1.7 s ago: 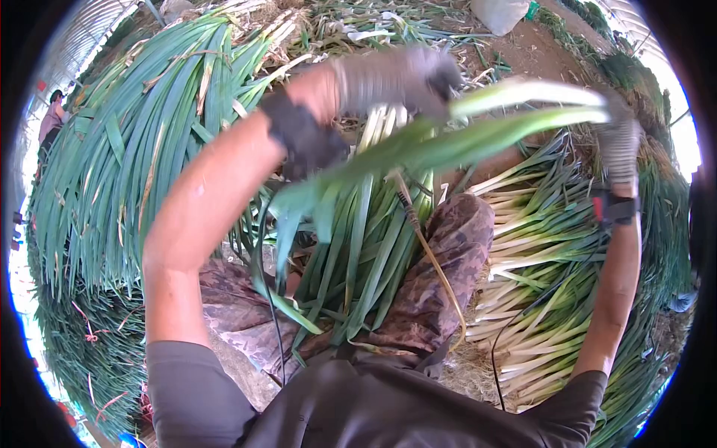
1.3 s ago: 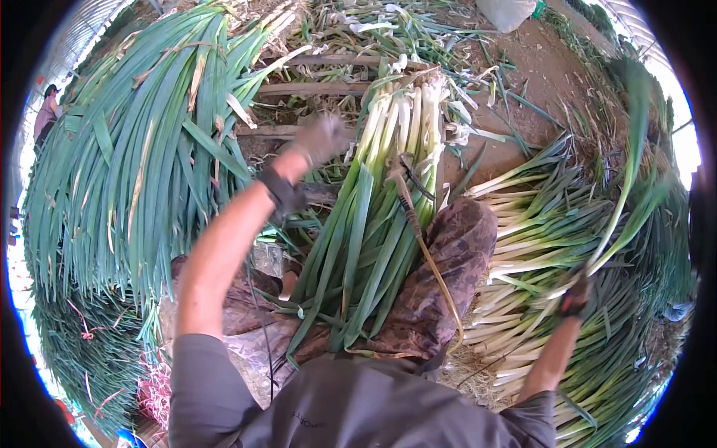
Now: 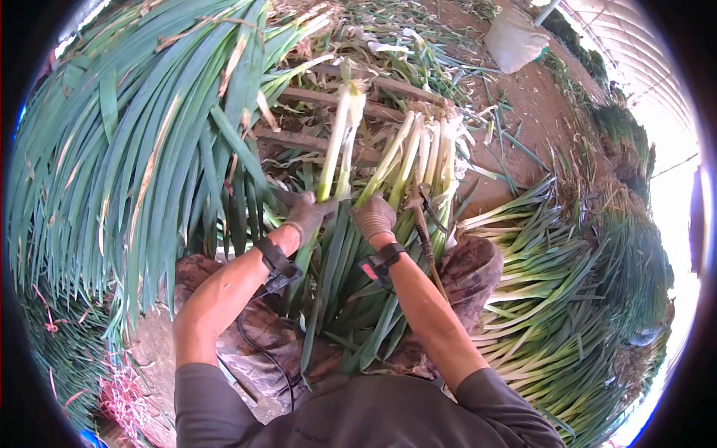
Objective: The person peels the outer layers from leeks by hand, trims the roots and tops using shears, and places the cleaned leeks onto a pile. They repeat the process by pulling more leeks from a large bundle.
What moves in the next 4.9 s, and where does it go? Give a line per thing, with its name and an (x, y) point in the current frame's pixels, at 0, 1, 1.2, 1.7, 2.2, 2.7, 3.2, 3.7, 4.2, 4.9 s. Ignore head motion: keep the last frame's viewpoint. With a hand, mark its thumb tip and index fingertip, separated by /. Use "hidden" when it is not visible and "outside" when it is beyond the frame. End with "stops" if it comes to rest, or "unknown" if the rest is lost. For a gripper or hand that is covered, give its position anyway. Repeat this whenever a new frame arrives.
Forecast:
small bunch of leeks: (330, 196) (335, 206) (325, 202) (352, 209) (358, 197) (386, 211) (394, 225) (427, 221) (421, 220) (447, 215)
left hand: (340, 200)/(334, 199) (349, 215)/(347, 201) (334, 212)/(330, 200) (356, 231)/(353, 220) (345, 203)/(337, 206) (386, 166)/(372, 122) (409, 71)/(402, 69) (322, 154)/(319, 144) (482, 79)/(454, 46) (516, 194)/(494, 193)
right hand: (350, 208)/(376, 202) (343, 225)/(343, 216) (390, 198)/(392, 197) (377, 167)/(372, 173) (383, 175)/(376, 181) (383, 194)/(380, 192) (388, 217)/(384, 218) (430, 203)/(427, 196) (425, 200)/(419, 197) (535, 168)/(552, 136)

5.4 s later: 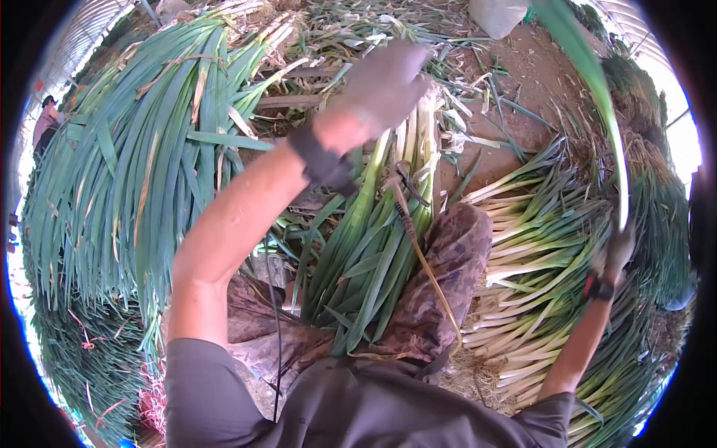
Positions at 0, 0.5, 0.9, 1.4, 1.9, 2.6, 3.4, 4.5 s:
small bunch of leeks: (605, 112) (566, 291) hidden hidden hidden hidden hidden hidden
thick bunch of leeks: (379, 190) (375, 171) (295, 157) (307, 187) (310, 186) (317, 177) (324, 184) (333, 171)
metal hand tool with tan hose: (399, 198) (399, 198) (399, 198) (422, 186) (446, 212) hidden hidden hidden
left hand: (433, 83)/(419, 62) (371, 176)/(360, 171) (311, 151)/(299, 146) (326, 182)/(322, 182) (332, 182)/(329, 184) (316, 173)/(316, 175) (324, 180)/(322, 177) (335, 188)/(329, 176)
right hand: (616, 216)/(624, 219) (536, 307)/(537, 312) (427, 223)/(442, 206) (408, 214)/(424, 203) (433, 191)/(446, 189) (331, 175)/(356, 163) (332, 177)/(347, 171) (322, 162)/(349, 148)

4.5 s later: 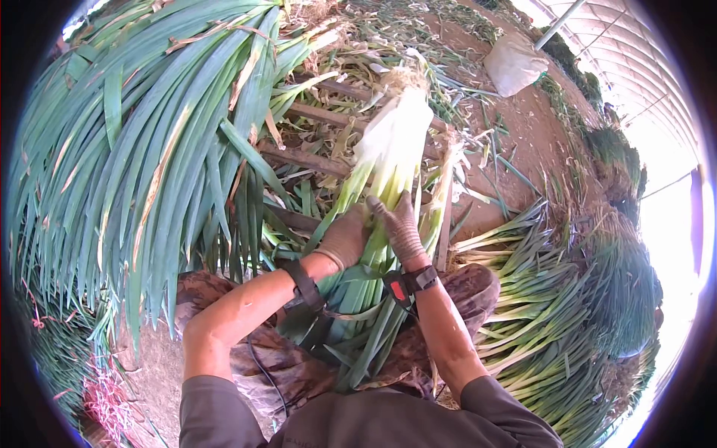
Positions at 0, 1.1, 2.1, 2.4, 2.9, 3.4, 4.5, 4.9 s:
thick bunch of leeks: (379, 213) (404, 237) (413, 249) (418, 249) (401, 248) (396, 247) (407, 257) (409, 268)
left hand: (371, 229)/(364, 213) outside (409, 110)/(401, 90) (444, 158)/(433, 108) (439, 129)/(466, 98) (418, 87)/(425, 81) (425, 155)/(429, 148) (372, 20)/(368, 16)
right hand: (368, 200)/(390, 190) (394, 237)/(399, 210) (408, 247)/(405, 224) (414, 249)/(409, 221) (392, 246)/(395, 227) (387, 249)/(388, 230) (400, 259)/(398, 239) (401, 269)/(400, 248)

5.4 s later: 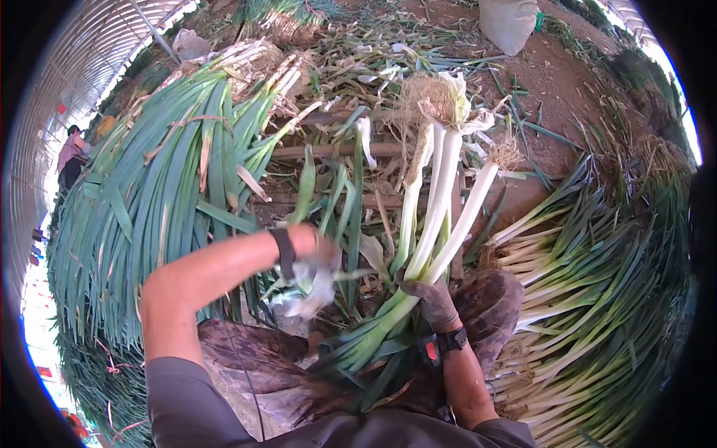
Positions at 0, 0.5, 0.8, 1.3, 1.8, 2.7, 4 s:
thick bunch of leeks: (414, 282) (415, 278) (412, 274) (412, 268) (404, 267) (406, 274) (396, 276)
left hand: (337, 244)/(328, 245) (421, 194)/(405, 161) (409, 184)/(398, 170) (408, 185)/(408, 184) (408, 184)/(398, 181) (360, 121)/(352, 121) (354, 160)/(350, 104)
right hand: (405, 284)/(406, 266) (404, 282)/(405, 265) (402, 273)/(407, 254) (404, 264)/(408, 243) (399, 263)/(403, 251) (402, 275)/(403, 254) (383, 278)/(385, 262)

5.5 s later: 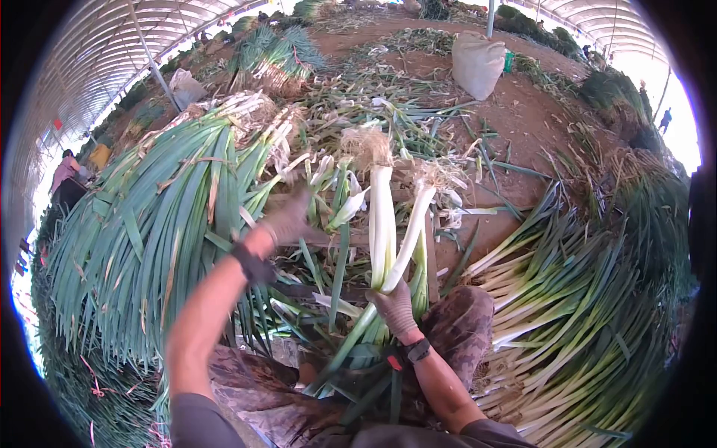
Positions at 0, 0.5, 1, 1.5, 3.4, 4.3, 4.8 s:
thick bunch of leeks: (381, 288) (335, 261) (336, 227) (344, 252) hidden (562, 295) (562, 295)
left hand: (325, 234)/(309, 184) (361, 251)/(355, 225) (318, 225)/(328, 190) (288, 281)/(327, 225) unknown
right hand: (368, 292)/(377, 275) (342, 302)/(364, 277) (336, 127)/(258, 121) (274, 149)/(239, 153) unknown

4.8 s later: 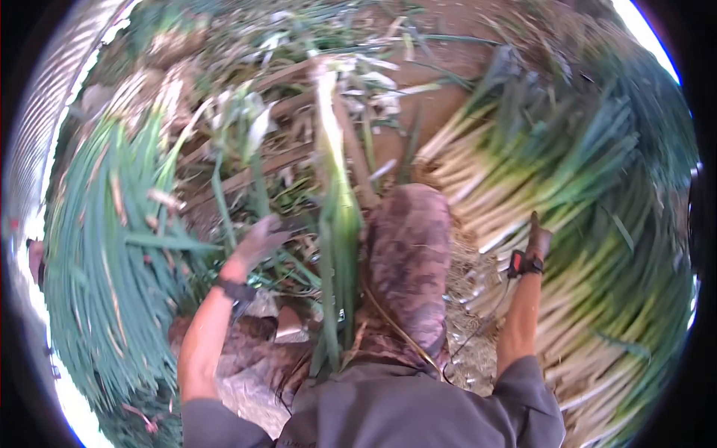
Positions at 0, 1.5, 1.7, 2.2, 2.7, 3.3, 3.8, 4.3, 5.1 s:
single large leek: (339, 196) (266, 154) (238, 167) (234, 179) (228, 180) (267, 162) (275, 157) (297, 142) (271, 157)
strip of leek skin: hidden hidden hidden (204, 170) (199, 163) (169, 170) (202, 152) (199, 226) hidden
left hand: (289, 233)/(281, 215) (199, 86)/(184, 82) (179, 63)/(175, 55) (159, 77)/(167, 70) (149, 86)/(154, 82) (153, 106)/(162, 94) (178, 107)/(183, 97) (171, 197)/(174, 193) (125, 34)/(126, 41)
right hand: (533, 213)/(536, 230) (236, 155)/(248, 129) (219, 175)/(228, 139) (211, 192)/(212, 140) (205, 194)/(208, 146) (232, 183)/(247, 148) (245, 181)/(248, 157) (257, 159)/(272, 143) (236, 179)/(248, 152)

